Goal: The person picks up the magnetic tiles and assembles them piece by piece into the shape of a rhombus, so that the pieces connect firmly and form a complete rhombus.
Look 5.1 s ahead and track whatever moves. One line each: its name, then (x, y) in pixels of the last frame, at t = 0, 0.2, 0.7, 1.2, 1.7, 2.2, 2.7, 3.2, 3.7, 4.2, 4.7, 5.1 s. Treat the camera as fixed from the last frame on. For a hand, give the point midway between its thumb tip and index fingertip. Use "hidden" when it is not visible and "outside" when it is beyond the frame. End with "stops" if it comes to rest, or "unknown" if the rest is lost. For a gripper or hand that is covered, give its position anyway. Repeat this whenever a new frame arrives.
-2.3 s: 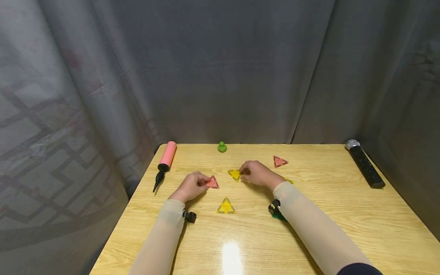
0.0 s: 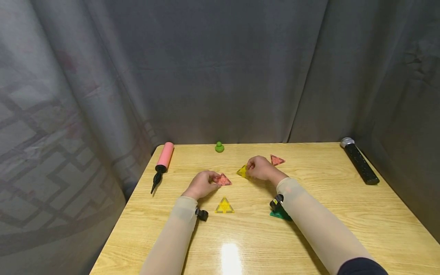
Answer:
pink triangular magnetic tile: (223, 180) (225, 180) (229, 180) (229, 180) (229, 180) (229, 180) (234, 177) (236, 176) stops
yellow triangular magnetic tile: (243, 172) (242, 169) (237, 170) (232, 172) (232, 172) (233, 172) (238, 169) (240, 168) stops
left hand: (223, 183) (224, 183) (228, 183) (227, 183) (227, 183) (227, 183) (228, 190) (230, 203) (230, 207) stops
right hand: (250, 173) (249, 170) (244, 172) (238, 175) (238, 180) (240, 179) (245, 177) (247, 177) stops

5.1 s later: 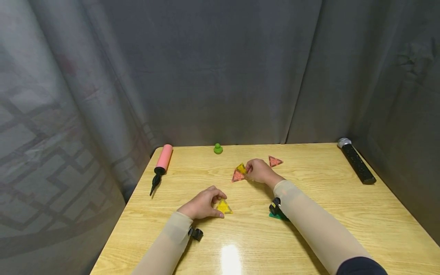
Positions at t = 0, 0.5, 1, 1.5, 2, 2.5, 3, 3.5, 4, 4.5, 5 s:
pink triangular magnetic tile: (237, 176) (237, 177) (237, 177) (237, 177) (236, 177) (232, 179) (231, 179) stops
yellow triangular magnetic tile: (241, 169) (241, 168) (241, 168) (241, 168) (240, 169) (237, 170) (235, 172) (233, 173) stops
yellow triangular magnetic tile: (223, 207) (222, 207) (221, 203) (219, 195) (218, 187) (218, 179) (221, 175) (223, 175) (224, 176) stops
left hand: (228, 209) (226, 210) (225, 206) (220, 192) (218, 186) (217, 179) (220, 175) (223, 176) (225, 178) stops
right hand: (249, 177) (249, 177) (249, 177) (248, 177) (247, 177) (244, 179) (241, 180) stops

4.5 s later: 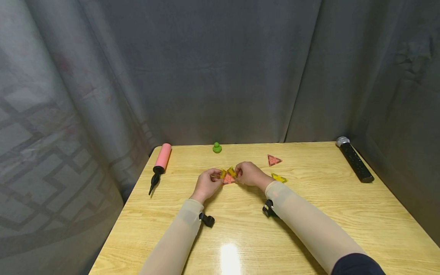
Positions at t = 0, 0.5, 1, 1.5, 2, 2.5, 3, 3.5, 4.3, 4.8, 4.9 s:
pink triangular magnetic tile: (229, 180) (229, 180) (230, 181) (230, 181) (228, 180) (223, 179) (220, 177) stops
yellow triangular magnetic tile: (232, 172) (231, 174) (230, 175) (231, 176) (229, 175) (224, 173) (220, 171) stops
yellow triangular magnetic tile: (223, 175) (226, 175) (225, 176) (225, 177) (223, 176) (218, 175) (214, 173) stops
left hand: (225, 177) (226, 179) (227, 178) (228, 178) (226, 178) (221, 177) (217, 176) stops
right hand: (239, 180) (238, 181) (238, 181) (241, 179) (263, 175) (278, 173) (280, 177) (281, 179) (280, 179) (284, 176) (285, 175)

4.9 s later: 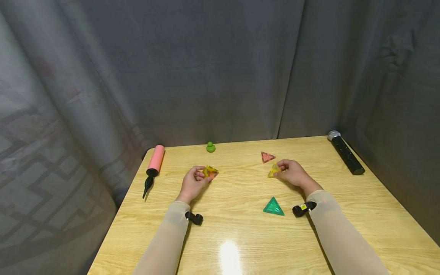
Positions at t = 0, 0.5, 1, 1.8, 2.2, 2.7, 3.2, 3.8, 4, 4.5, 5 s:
yellow triangular magnetic tile: (274, 171) (278, 168) (284, 161) (288, 159) (286, 159) (285, 160) (280, 160) (267, 164) (264, 166) (256, 170) (254, 172)
green triangular magnetic tile: (274, 207) (274, 207) (274, 207) (274, 207) (275, 208) (269, 199) (260, 189) (254, 183) stops
left hand: (209, 174) (210, 170) (237, 178) (278, 215) (278, 220) (271, 212) (262, 203) (256, 198) (255, 197) stops
right hand: (279, 171) (285, 165) (292, 159) (296, 157) (295, 157) (295, 157) (289, 160) (275, 163) (272, 165) (265, 169) (262, 172)

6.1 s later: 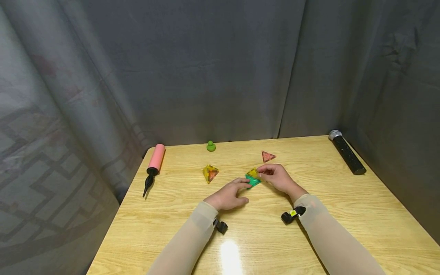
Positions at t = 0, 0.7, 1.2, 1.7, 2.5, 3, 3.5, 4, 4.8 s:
pink triangular magnetic tile: (267, 156) (267, 156) (268, 157) (265, 156) (272, 160) (277, 165) (274, 165) (270, 157) (262, 162)
right hand: (261, 174) (273, 164) (276, 157) (271, 155) (277, 161) (282, 167) (282, 163) (279, 157) (270, 162)

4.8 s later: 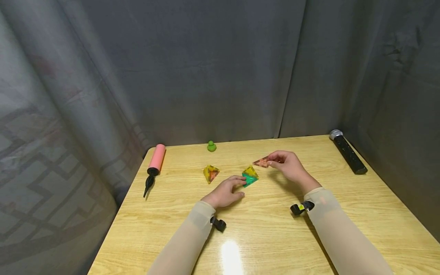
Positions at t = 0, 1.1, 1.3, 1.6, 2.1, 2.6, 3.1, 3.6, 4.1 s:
pink triangular magnetic tile: (263, 162) (254, 178) (253, 178) (253, 180) (252, 180) (250, 180) (249, 180) (250, 179) (255, 177)
right hand: (271, 162) (261, 175) (260, 177) (258, 178) (258, 177) (258, 175) (257, 177) (256, 178) (261, 174)

